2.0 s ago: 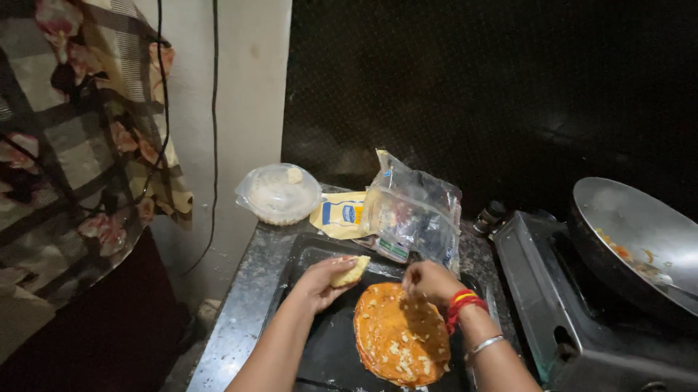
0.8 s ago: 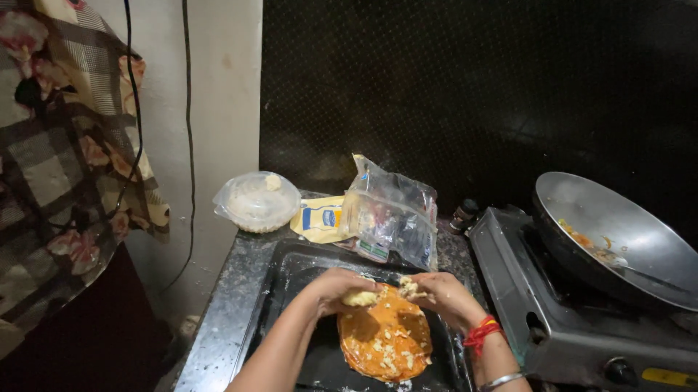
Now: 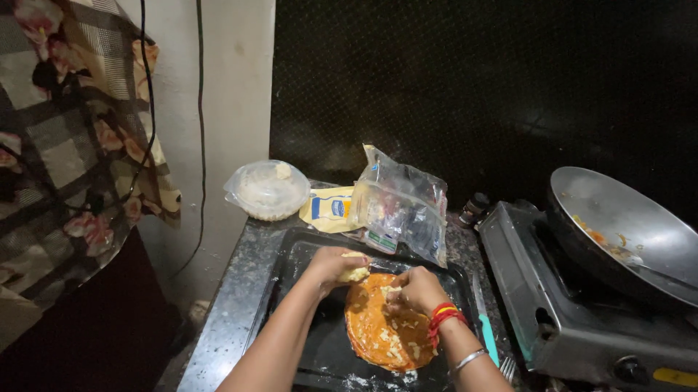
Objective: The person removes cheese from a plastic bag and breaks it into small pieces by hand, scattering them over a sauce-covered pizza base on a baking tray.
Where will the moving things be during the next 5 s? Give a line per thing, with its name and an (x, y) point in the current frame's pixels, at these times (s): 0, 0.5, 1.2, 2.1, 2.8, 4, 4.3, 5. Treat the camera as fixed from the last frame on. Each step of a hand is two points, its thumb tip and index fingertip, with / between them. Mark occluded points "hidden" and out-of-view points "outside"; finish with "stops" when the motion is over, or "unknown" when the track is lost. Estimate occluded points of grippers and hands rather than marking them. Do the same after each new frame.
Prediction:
pale yellow lump of cheese: (353, 273) (354, 273) (354, 273) (353, 270) (354, 270) (349, 270) (342, 273) (339, 283)
left hand: (365, 261)/(366, 261) (368, 260)/(366, 261) (366, 261)/(365, 262) (366, 258)/(363, 259) (368, 258)/(365, 259) (359, 256)/(358, 258) (356, 249)/(344, 263) (352, 274)/(354, 269)
right hand: (390, 296)/(392, 289) (383, 292)/(387, 298) (379, 309)/(383, 306) (387, 286)/(391, 284) (414, 291)/(415, 294) (386, 275)/(387, 269) (378, 265)/(378, 266) (367, 276)/(366, 271)

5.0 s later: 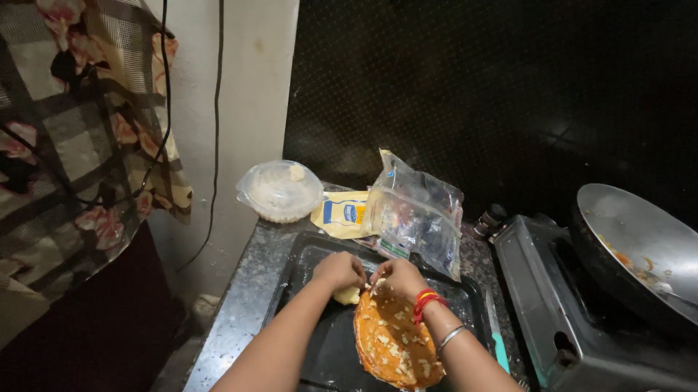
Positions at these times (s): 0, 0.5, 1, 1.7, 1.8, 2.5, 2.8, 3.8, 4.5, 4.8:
left hand: (360, 286)/(362, 281) (358, 283)/(356, 277) (358, 285)/(357, 278) (357, 285)/(365, 285) (357, 285)/(364, 286) (361, 298)/(348, 293) (363, 293)/(350, 289) (360, 290)/(346, 289) (365, 291)/(352, 290) (366, 291)/(353, 290)
right hand: (376, 289)/(375, 284) (380, 280)/(380, 283) (386, 293)/(383, 285) (385, 295)/(380, 296) (380, 302)/(378, 296) (378, 306)/(375, 303) (378, 311)/(377, 305) (375, 316)/(373, 314) (385, 341)/(385, 334) (381, 336)/(385, 333)

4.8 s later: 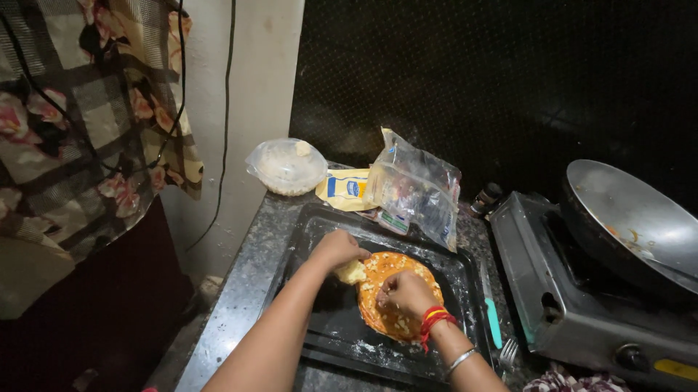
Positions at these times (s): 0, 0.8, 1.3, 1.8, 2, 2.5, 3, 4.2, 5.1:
pale yellow lump of cheese: (350, 272) (355, 272) (353, 273) (354, 273) (354, 274) (359, 269) (377, 250) (362, 261) (356, 260)
left hand: (368, 258)/(355, 258) (371, 258)/(358, 258) (369, 259)/(358, 258) (371, 258)/(359, 258) (370, 258)/(358, 259) (377, 250)/(357, 259) (381, 255)/(385, 245) (373, 251)/(372, 250) (367, 251)/(364, 251)
right hand: (381, 298)/(384, 296) (399, 309)/(394, 306) (397, 313)/(394, 314) (412, 307)/(407, 304) (427, 311)/(422, 308) (422, 298)/(413, 300) (408, 276)/(402, 262) (416, 261)/(413, 262) (389, 269)/(393, 267)

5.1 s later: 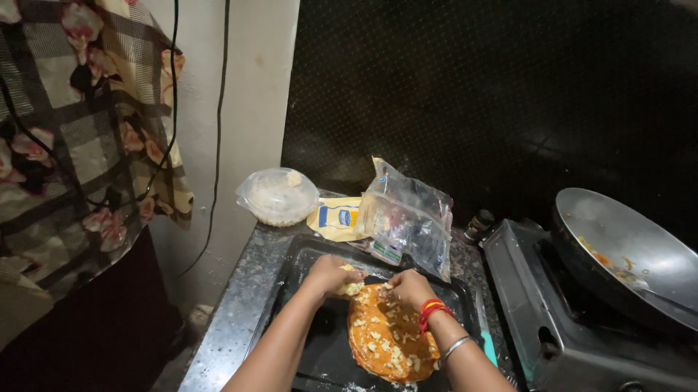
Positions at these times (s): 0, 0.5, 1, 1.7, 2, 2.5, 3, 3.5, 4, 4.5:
pale yellow lump of cheese: (350, 286) (348, 287) (350, 287) (347, 285) (351, 289) (358, 288) (360, 289) (365, 287) (381, 286) (378, 277)
left hand: (361, 277)/(358, 276) (359, 275)/(352, 276) (362, 276)/(356, 278) (360, 275)/(352, 277) (364, 280)/(355, 283) (373, 277)/(365, 280) (375, 280)/(366, 282) (378, 278)/(374, 277) (394, 283)/(387, 277) (389, 288)/(387, 277)
right hand: (384, 295)/(388, 292) (379, 289)/(386, 286) (384, 294)/(389, 293) (385, 278)/(386, 290) (388, 295)/(385, 291) (407, 286)/(405, 281) (408, 290)/(409, 286) (422, 298)/(421, 295) (431, 310)/(428, 308) (429, 320)/(425, 314)

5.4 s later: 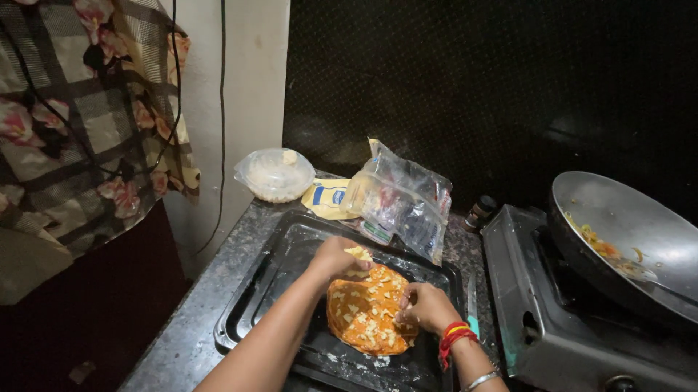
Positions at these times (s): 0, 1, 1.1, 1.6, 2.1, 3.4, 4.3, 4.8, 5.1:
pale yellow lump of cheese: (358, 257) (369, 275) (370, 275) (354, 250) (346, 260) (332, 269) (326, 266) stops
left hand: (368, 266)/(364, 260) (386, 270)/(388, 279) (390, 270)/(386, 285) (365, 257)/(364, 257) (367, 252)/(355, 264) (340, 254)/(345, 256) (333, 250)/(340, 253) stops
right hand: (403, 316)/(405, 310) (387, 281)/(383, 262) (386, 283)/(387, 264) (409, 256)/(406, 256) (392, 269)/(393, 277) (383, 301)/(382, 296) (364, 284)/(364, 282) (366, 264)/(365, 259) (362, 266)/(361, 265)

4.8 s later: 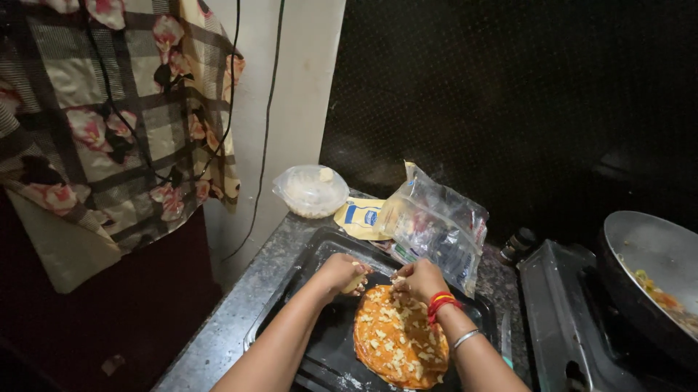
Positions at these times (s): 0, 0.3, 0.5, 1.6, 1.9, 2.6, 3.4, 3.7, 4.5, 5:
pale yellow lump of cheese: (353, 283) (352, 282) (352, 283) (350, 284) (352, 281) (354, 282) (357, 290) (357, 291) (366, 296) (361, 295)
left hand: (362, 267)/(368, 271) (360, 268)/(367, 271) (359, 268)/(367, 271) (358, 269)/(365, 272) (361, 267)/(366, 271) (363, 269)/(369, 271) (367, 274)/(374, 277) (368, 276)/(374, 279) (383, 286)/(377, 289) (380, 285)/(374, 288)
right hand: (398, 285)/(397, 279) (393, 286)/(392, 286) (393, 281)/(393, 287) (374, 296)/(376, 294) (374, 299)/(378, 294) (375, 318)/(376, 310) (387, 350)/(388, 345) (388, 352)/(383, 349) (437, 343)/(439, 342) (437, 334)/(440, 331)

